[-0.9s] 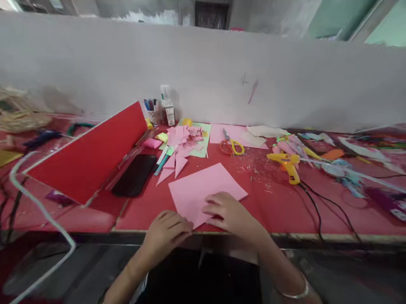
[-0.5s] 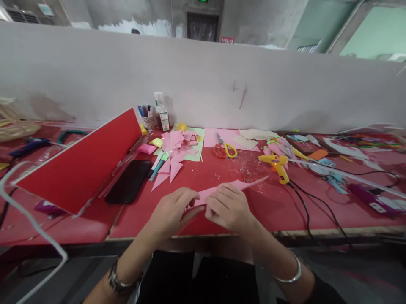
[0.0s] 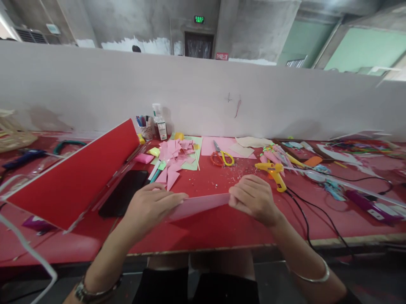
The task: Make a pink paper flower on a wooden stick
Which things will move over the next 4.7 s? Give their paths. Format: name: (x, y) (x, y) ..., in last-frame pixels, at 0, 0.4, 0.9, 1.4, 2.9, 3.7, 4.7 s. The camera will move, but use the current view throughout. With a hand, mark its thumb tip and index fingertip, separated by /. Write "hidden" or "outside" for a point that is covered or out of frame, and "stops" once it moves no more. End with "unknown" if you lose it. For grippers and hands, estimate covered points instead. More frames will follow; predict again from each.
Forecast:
pink paper sheet: (202, 205) (201, 196) (229, 221) (238, 216) (207, 219) (212, 226) (223, 236)
left hand: (180, 198)/(185, 201) (170, 186)/(175, 187) (212, 186)/(206, 194) (161, 171)/(159, 183) unknown
right hand: (231, 192)/(231, 199) (266, 177)/(254, 176) (222, 189)/(222, 196) (244, 188)/(247, 199) (245, 189)/(241, 189) (211, 191)/(212, 196) (214, 198)/(214, 202)

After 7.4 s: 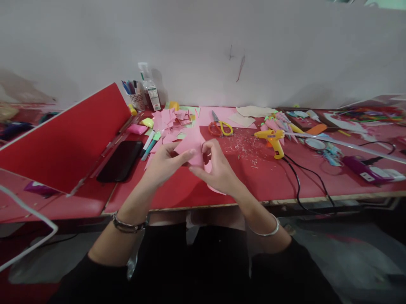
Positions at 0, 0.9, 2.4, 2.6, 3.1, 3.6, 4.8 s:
pink paper sheet: (195, 150) (204, 149) (207, 175) (204, 181) (206, 184) (207, 187) (205, 189)
left hand: (198, 153)/(193, 157) (205, 151)/(204, 144) unknown
right hand: (190, 168)/(201, 157) (195, 163)/(211, 151) (249, 138)/(250, 146) (242, 152)/(242, 159) (242, 168)/(242, 160) (242, 172)/(239, 175) (242, 177)/(234, 178)

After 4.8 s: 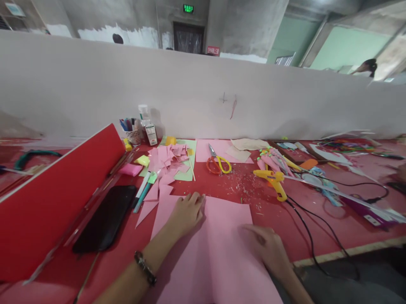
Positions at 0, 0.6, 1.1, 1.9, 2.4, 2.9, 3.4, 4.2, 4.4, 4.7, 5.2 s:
pink paper sheet: (208, 249) (208, 248) (206, 248) (207, 250) (209, 249) (209, 236) (208, 236) (208, 240) (208, 240) (209, 240) (202, 219)
left hand: (199, 208)/(204, 197) (199, 209)/(204, 197) (201, 208)/(206, 198) (201, 210)/(204, 198) (200, 213)/(204, 200) (202, 212)/(205, 200) (201, 214)/(206, 201) (202, 214)/(206, 201) (206, 216)/(206, 201) (211, 220)/(206, 200) (207, 215)/(206, 199)
right hand: (249, 232)/(239, 230) (249, 218)/(240, 217) (248, 226)/(240, 227) (248, 230)/(239, 232) (251, 232)/(242, 233) (252, 219)/(246, 217) (253, 227)/(245, 230) (256, 240)/(249, 242) (255, 246)/(248, 240) (259, 248)/(252, 250) (255, 226)/(250, 224)

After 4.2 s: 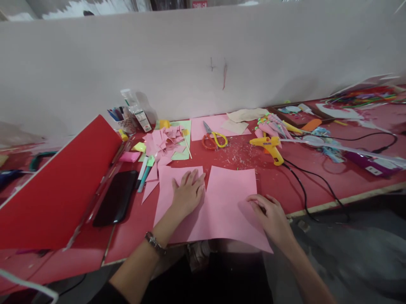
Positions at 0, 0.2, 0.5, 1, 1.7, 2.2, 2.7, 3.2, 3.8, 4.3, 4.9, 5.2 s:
pink paper sheet: (207, 206) (207, 206) (208, 206) (200, 190) (185, 186) (183, 186) (183, 184) (184, 184) (186, 200) (172, 158) (201, 154) (197, 155)
pink paper half sheet: hidden hidden hidden hidden (232, 189) (234, 191) (236, 194) (240, 171) (205, 142) (217, 145) stops
left hand: (201, 187)/(204, 175) (204, 187)/(204, 175) (209, 190)/(204, 174) (205, 187)/(203, 173) (207, 180)/(199, 171) (206, 179)/(198, 171) (204, 194)/(201, 179) (206, 215)/(201, 187) (175, 235)/(195, 211) (166, 166)/(173, 165) (193, 159)/(184, 145) (201, 166)/(202, 168)
right hand: (250, 201)/(244, 204) (249, 206)/(244, 203) (253, 207)/(247, 210) (250, 190)/(245, 189) (251, 196)/(245, 196) (255, 199)/(250, 199) (258, 213)/(251, 212) (262, 192)/(251, 193) (224, 143)/(220, 143) (209, 152)/(205, 148) (201, 158)/(201, 154) (198, 161)/(199, 151)

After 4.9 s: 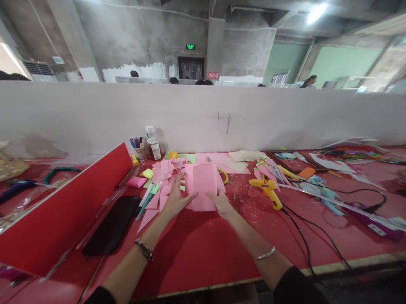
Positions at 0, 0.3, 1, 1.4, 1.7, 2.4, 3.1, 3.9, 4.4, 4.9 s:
pink paper sheet: (203, 187) (199, 188) (199, 190) (198, 190) (198, 191) (198, 191) (200, 200) stops
left hand: (195, 192)/(189, 177) (201, 200)/(202, 202) (200, 210)/(192, 221) (201, 207)/(191, 217) (202, 205)/(193, 217) (200, 203)/(192, 219) (201, 212)/(188, 227) (199, 212)/(187, 224) (198, 213)/(185, 225) (198, 212)/(184, 227)
right hand: (202, 192)/(203, 188) (199, 194)/(201, 184) (206, 187)/(203, 187) (205, 188)/(202, 189) (205, 188)/(202, 188) (205, 188)/(203, 189) (211, 183)/(206, 189) (213, 183)/(209, 190) stops

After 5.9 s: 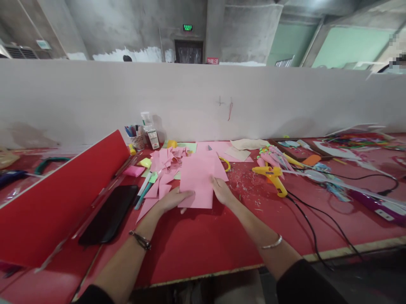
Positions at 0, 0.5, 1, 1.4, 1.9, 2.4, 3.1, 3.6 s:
pink paper sheet: (196, 182) (195, 181) (193, 178) (189, 175) (188, 170) (184, 171) (192, 178) (191, 210)
left hand: (195, 192)/(187, 208) (196, 193)/(192, 204) (193, 189)/(190, 200) (192, 185)/(189, 197) (192, 184)/(192, 196) unknown

